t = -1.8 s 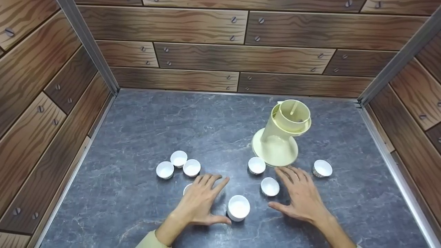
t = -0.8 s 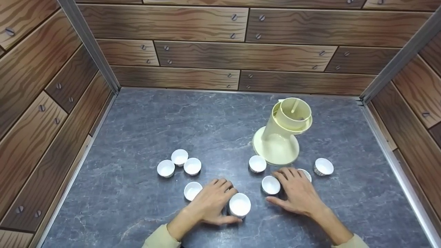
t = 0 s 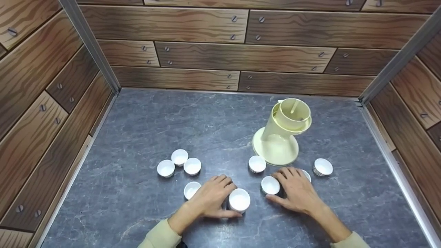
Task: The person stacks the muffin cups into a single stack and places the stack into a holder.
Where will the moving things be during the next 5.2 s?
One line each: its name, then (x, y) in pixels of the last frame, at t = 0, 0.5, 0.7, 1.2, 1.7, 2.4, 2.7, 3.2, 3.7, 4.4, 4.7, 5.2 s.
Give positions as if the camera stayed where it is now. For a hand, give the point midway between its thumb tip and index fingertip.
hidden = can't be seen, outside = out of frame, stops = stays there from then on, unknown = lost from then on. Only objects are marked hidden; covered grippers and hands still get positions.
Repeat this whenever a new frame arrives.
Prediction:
white muffin cup: (270, 185) (270, 185) (270, 185) (270, 185) (269, 184) (267, 181) (264, 181) (259, 180) (254, 184) (248, 191) (246, 193) (243, 195)
right hand: (274, 187) (273, 187) (272, 187) (273, 188) (273, 187) (270, 184) (267, 183) (263, 183) (258, 187) (252, 193) (250, 194) (248, 197)

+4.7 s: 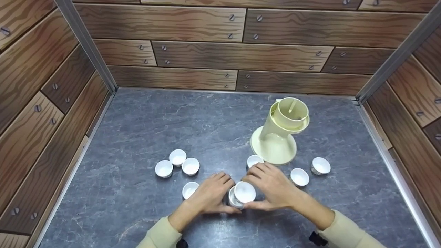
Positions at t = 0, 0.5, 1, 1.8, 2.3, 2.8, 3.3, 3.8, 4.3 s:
right hand: (249, 194) (247, 197) (245, 197) (244, 197) (245, 197) (251, 189) (258, 179) (262, 172) (263, 168)

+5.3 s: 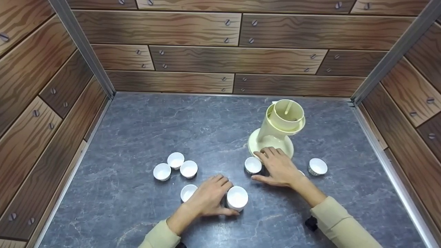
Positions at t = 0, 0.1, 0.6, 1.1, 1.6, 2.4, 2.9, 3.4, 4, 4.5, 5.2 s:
white muffin cup: (253, 165) (253, 165) (253, 165) (253, 165) (253, 166) (256, 167) (257, 168) (258, 169) (260, 171) (260, 172) (255, 179)
right hand: (259, 167) (258, 167) (257, 167) (257, 168) (257, 168) (260, 169) (261, 170) (262, 172) (264, 173) (263, 174) (259, 181)

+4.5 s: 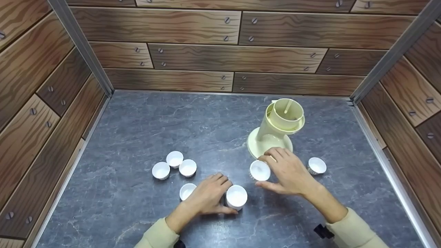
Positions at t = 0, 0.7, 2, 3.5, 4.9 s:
white muffin cup: (260, 171) (255, 178) (241, 193) (238, 194) hidden
right hand: (263, 173) (258, 180) (245, 195) (243, 196) (252, 193)

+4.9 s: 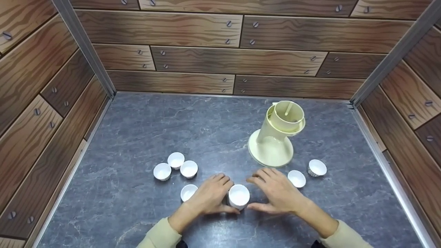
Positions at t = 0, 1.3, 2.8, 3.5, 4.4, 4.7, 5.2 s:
white muffin cup: (296, 179) (296, 179) (295, 180) (296, 180) (292, 180) (289, 179) (283, 180)
right hand: (253, 194) (281, 180) (297, 180) (298, 180) (295, 181) (292, 181) (287, 181)

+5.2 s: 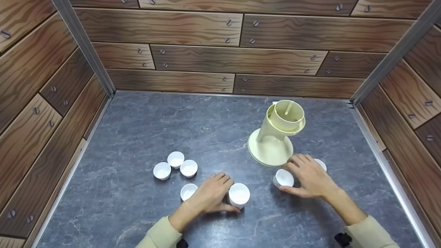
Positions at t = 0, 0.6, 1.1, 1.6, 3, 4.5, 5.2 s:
white muffin cup: (283, 179) (276, 180) (269, 179) (262, 181) (244, 191) (240, 193) (239, 194)
right hand: (287, 180) (279, 181) (273, 181) (267, 183) (249, 192) (245, 194) (244, 195)

